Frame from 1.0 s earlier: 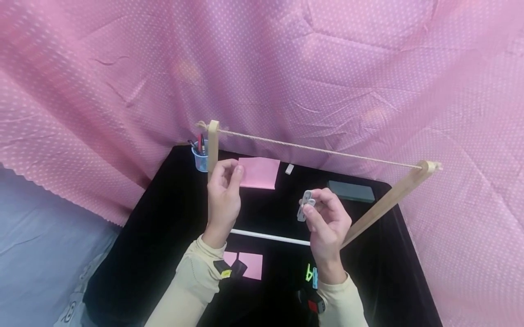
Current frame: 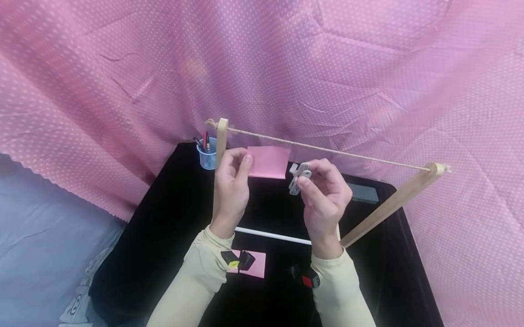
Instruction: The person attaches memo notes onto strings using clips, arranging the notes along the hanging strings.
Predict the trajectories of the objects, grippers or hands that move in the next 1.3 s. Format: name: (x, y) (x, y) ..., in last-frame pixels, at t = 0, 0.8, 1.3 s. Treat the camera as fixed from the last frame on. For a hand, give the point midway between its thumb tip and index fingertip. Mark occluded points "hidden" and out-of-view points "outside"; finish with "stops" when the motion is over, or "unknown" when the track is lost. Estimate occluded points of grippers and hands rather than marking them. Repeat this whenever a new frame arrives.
gray clothespin: (299, 179) (285, 152) (284, 149)
right hand: (299, 173) (285, 146) (284, 141)

